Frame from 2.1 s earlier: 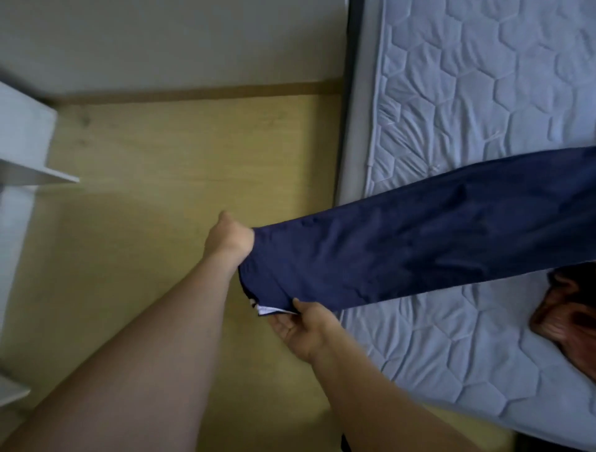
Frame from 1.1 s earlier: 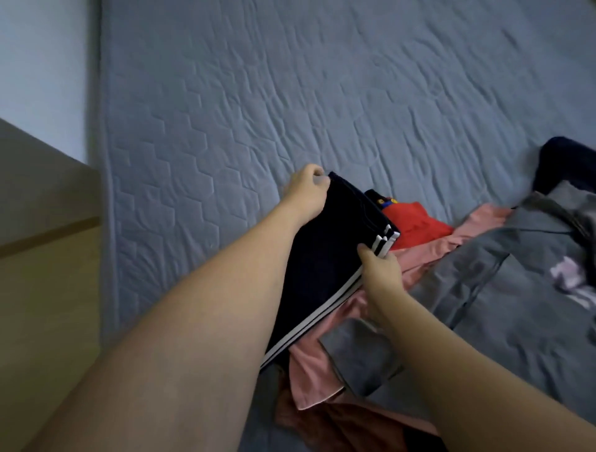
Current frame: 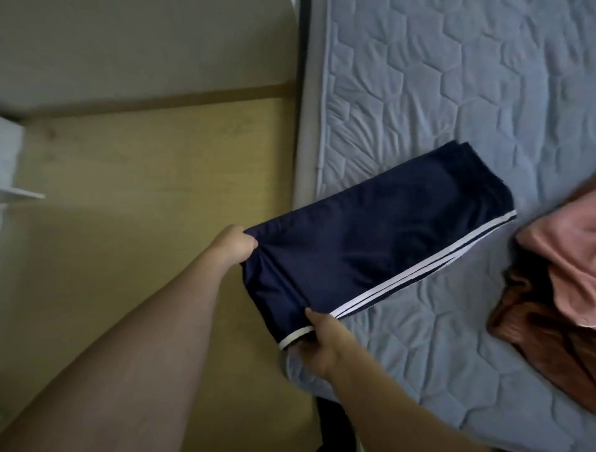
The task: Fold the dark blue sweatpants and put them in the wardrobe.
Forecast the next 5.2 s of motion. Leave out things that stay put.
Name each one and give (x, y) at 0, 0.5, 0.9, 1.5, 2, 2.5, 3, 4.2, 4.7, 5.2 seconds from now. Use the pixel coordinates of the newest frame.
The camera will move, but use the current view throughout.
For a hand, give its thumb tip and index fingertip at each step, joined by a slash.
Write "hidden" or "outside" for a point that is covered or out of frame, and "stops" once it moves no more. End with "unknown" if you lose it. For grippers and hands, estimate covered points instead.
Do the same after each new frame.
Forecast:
dark blue sweatpants with white stripes: (377, 238) (371, 228) (390, 236) (398, 241) (270, 251) hidden hidden hidden hidden hidden
left hand: (254, 243)/(254, 247) (339, 148)/(354, 147) (387, 196)/(362, 167) (387, 207)/(359, 204) (189, 196)/(216, 223) unknown
right hand: (299, 310)/(294, 313) (388, 283)/(383, 271) (457, 234)/(447, 237) (434, 227)/(434, 238) (286, 168)/(306, 190) unknown

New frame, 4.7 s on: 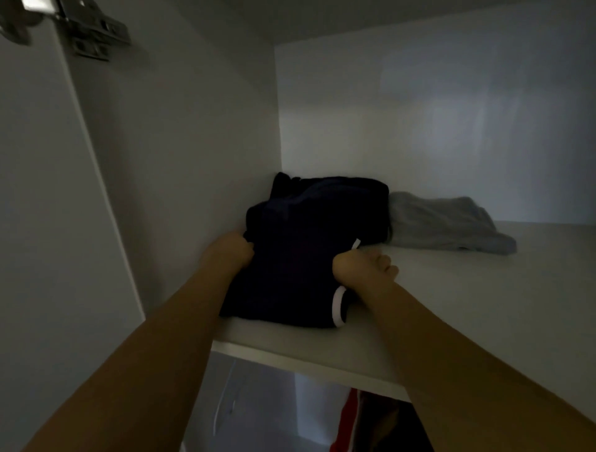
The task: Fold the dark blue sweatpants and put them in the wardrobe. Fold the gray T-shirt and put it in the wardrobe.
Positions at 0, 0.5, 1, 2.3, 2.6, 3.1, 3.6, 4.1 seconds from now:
dark blue sweatpants with white stripes: (291, 266) (295, 285) (248, 284) hidden hidden hidden hidden hidden
left hand: (248, 243)/(241, 252) (324, 225)/(302, 206) outside unknown
right hand: (341, 260)/(364, 249) (437, 254)/(443, 260) unknown

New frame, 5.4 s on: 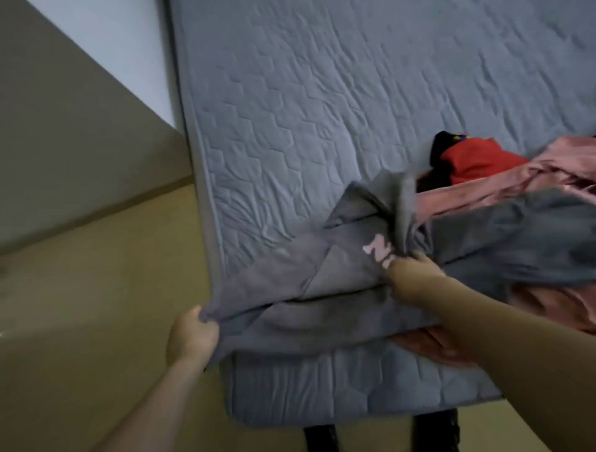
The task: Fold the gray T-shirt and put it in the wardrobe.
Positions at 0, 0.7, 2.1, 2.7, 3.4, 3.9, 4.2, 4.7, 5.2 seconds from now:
gray printed T-shirt: (382, 275) (384, 295) (335, 280) (330, 253) (324, 261) (323, 263) (319, 267) (326, 265) (337, 275)
left hand: (208, 318)/(212, 321) (326, 243)/(314, 235) (287, 225)/(286, 192) (262, 170)/(246, 152) (266, 226)/(271, 213) (206, 226)/(199, 238) (193, 239)/(194, 241) (257, 216)/(253, 212) (276, 209)/(258, 198)
right hand: (390, 283)/(378, 264) (351, 363)/(355, 361) (351, 200)/(364, 174) (349, 159)/(357, 134) (340, 211)/(342, 197) (311, 206)/(308, 177) (273, 211)/(271, 204) (306, 220)/(307, 190) (367, 216)/(370, 194)

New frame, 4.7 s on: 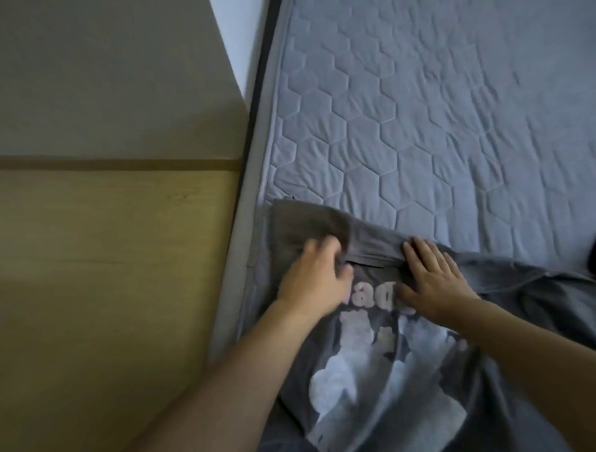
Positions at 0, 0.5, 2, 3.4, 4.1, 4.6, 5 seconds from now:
gray printed T-shirt: (382, 345) (407, 364) (389, 370) (386, 412) (384, 393) (397, 418) (394, 422)
left hand: (342, 253)/(334, 244) (351, 247)/(329, 222) (421, 299)/(417, 309) outside outside outside (272, 334)/(243, 321)
right hand: (394, 280)/(406, 238) (493, 311)/(496, 278) (498, 267)/(528, 255) outside outside outside outside

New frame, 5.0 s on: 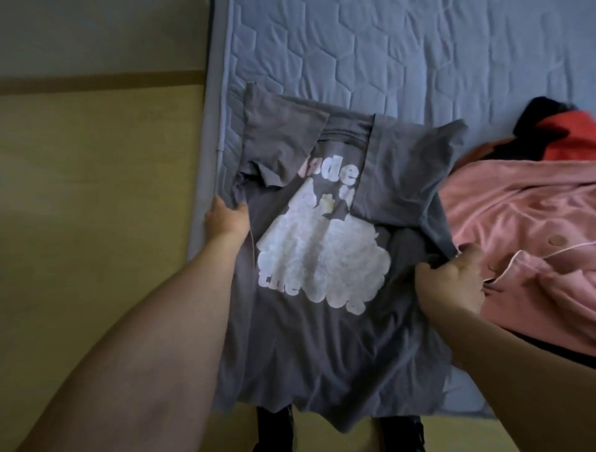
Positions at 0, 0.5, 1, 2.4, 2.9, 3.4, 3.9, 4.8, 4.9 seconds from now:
gray printed T-shirt: (335, 252) (338, 254) (340, 266) (328, 233) (323, 241) (331, 179) (341, 183) stops
left hand: (240, 201)/(216, 196) (356, 224)/(374, 210) (412, 237)/(414, 232) (214, 413)/(244, 351) (228, 351)/(247, 354) (257, 103)/(266, 112) (268, 95)/(262, 108) (229, 155)/(229, 168) (240, 130)/(239, 139)
right hand: (427, 267)/(455, 258) (425, 303)/(446, 309) (386, 400)/(392, 379) (372, 318)/(377, 323) (356, 374)/(364, 351) (452, 130)/(440, 141) (451, 119)/(458, 139) (446, 210)/(445, 217) (443, 169)/(450, 182)

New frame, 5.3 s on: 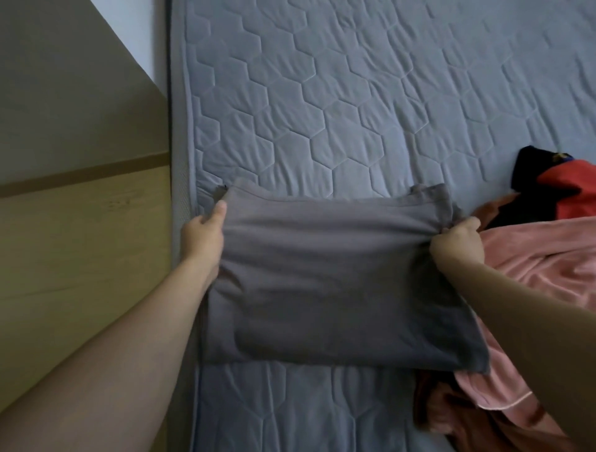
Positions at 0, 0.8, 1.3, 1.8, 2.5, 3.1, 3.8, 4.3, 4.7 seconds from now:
gray printed T-shirt: (335, 281) (333, 275) (320, 258) (324, 257) (336, 310) (321, 274) (314, 280) (290, 290) (337, 274)
left hand: (225, 200)/(227, 223) (218, 186)/(223, 194) (260, 238)/(250, 208) (241, 389)/(259, 319) (212, 337)/(219, 342) (224, 270)/(204, 290) (201, 285)/(200, 293) (200, 275)/(206, 273) (350, 229)/(336, 216)
right hand: (447, 238)/(462, 230) (429, 176)/(432, 183) (383, 250)/(389, 218) (395, 346)/(376, 269) (463, 316)/(459, 309) (415, 219)/(432, 223) (244, 397)/(256, 326) (247, 356)/(237, 346) (374, 263)/(383, 277)

